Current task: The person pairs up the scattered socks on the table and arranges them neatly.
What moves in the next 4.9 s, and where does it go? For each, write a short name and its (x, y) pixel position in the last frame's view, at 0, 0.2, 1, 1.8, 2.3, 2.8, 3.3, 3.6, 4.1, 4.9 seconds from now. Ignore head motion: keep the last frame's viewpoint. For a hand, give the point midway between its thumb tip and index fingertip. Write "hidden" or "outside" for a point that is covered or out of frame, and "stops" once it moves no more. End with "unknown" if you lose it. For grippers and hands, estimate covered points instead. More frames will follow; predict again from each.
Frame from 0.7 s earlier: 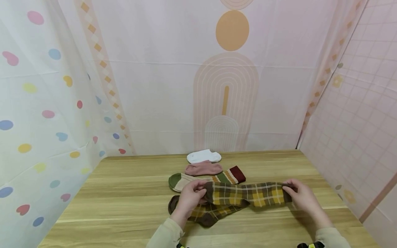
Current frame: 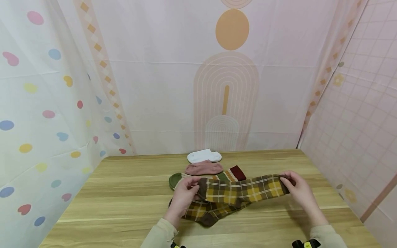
brown and yellow plaid sock: (241, 193) (238, 193) (224, 196) (214, 206) stops
left hand: (192, 182) (189, 181) (174, 182) (165, 189) (162, 191) (162, 195) (163, 196) (163, 196) (164, 193) (186, 201)
right hand: (270, 176) (268, 175) (253, 176) (242, 184) (240, 185) (238, 186) stops

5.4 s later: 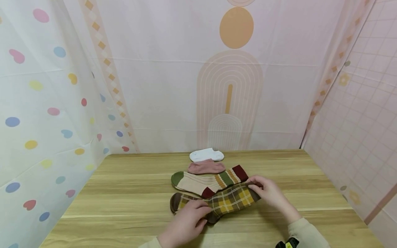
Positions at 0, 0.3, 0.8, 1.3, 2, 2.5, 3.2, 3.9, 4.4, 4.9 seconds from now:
left hand: (200, 213) (202, 218) (200, 225) (199, 226) (198, 228) (199, 228) (207, 220) (209, 225) stops
right hand: (237, 183) (237, 184) (237, 183) (237, 186) (237, 188) (237, 186) (230, 195) (229, 199) stops

